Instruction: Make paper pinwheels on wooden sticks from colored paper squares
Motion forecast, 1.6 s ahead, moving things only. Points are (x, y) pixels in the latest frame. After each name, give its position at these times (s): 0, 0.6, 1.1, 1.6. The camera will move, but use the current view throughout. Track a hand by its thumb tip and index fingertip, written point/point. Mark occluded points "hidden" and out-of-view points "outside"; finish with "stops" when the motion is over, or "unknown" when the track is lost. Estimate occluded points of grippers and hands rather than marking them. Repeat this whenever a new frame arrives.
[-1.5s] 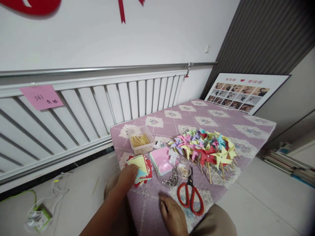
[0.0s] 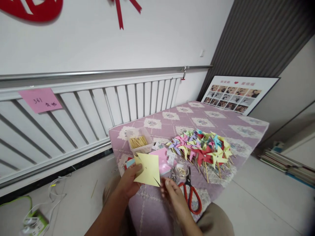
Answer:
yellow paper square: (147, 169) (159, 165) (157, 167) (143, 169)
left hand: (143, 165)/(145, 163) (147, 167)/(154, 165) (155, 167)/(156, 159) (142, 168)/(142, 163)
right hand: (165, 180)/(160, 180) (166, 164)/(164, 160) (165, 171)/(163, 167) (182, 189)/(182, 184)

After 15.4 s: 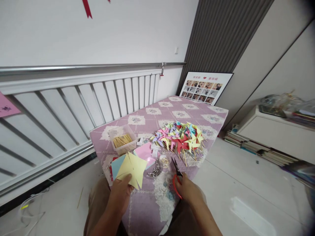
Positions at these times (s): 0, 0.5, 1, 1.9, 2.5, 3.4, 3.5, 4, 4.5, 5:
yellow paper square: (131, 169) (133, 168) (129, 163) (137, 169) (139, 170) (139, 169) (137, 168) (140, 173) (139, 174) (142, 165)
red-handled scissors: (178, 177) (173, 174) (168, 175) (168, 179) stops
left hand: (133, 173)/(133, 169) (133, 172)/(133, 166) (128, 168)/(129, 160) (136, 170)/(139, 168) (139, 173)/(140, 175) (137, 172)/(137, 173) (134, 170)/(134, 172) (135, 176)/(134, 178) (134, 175)/(130, 177) (140, 172)/(143, 171)
right hand: (176, 176)/(180, 175) (173, 177)/(174, 174) (164, 177)/(164, 170) (144, 183)/(141, 183) (145, 177)/(144, 184) (144, 180)/(145, 180) (151, 176)/(157, 164) (137, 173)/(139, 170) (137, 173)/(140, 166) (142, 164)/(145, 158)

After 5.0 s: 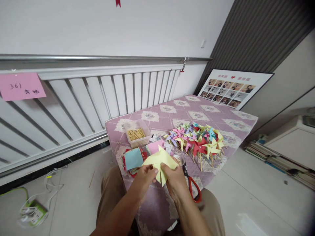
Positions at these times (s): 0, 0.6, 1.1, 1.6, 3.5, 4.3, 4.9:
yellow paper square: (160, 163) (156, 161) (163, 162) (164, 163) (164, 173) (164, 167) (164, 164)
left hand: (158, 169)/(160, 168) (158, 160)/(159, 160) (165, 164)/(164, 164) (164, 165)/(162, 169) unknown
right hand: (161, 161)/(163, 156) (177, 167)/(181, 161) (169, 173)/(166, 174) (169, 169)/(170, 175) (173, 176)/(173, 183) (169, 168)/(172, 177) (166, 166)/(181, 145)

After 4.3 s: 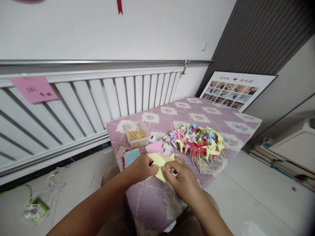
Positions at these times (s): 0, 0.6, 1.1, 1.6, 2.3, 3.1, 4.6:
left hand: (156, 168)/(151, 172) (155, 167)/(151, 170) (158, 165)/(158, 169) (160, 167)/(160, 163) (161, 164)/(162, 164) (157, 165)/(156, 168) (160, 164)/(159, 169)
right hand: (165, 167)/(168, 175) (162, 164)/(177, 145) (161, 165)/(171, 148) (164, 161)/(177, 154) (162, 163)/(174, 156) (171, 172)/(166, 171) (165, 163)/(177, 143)

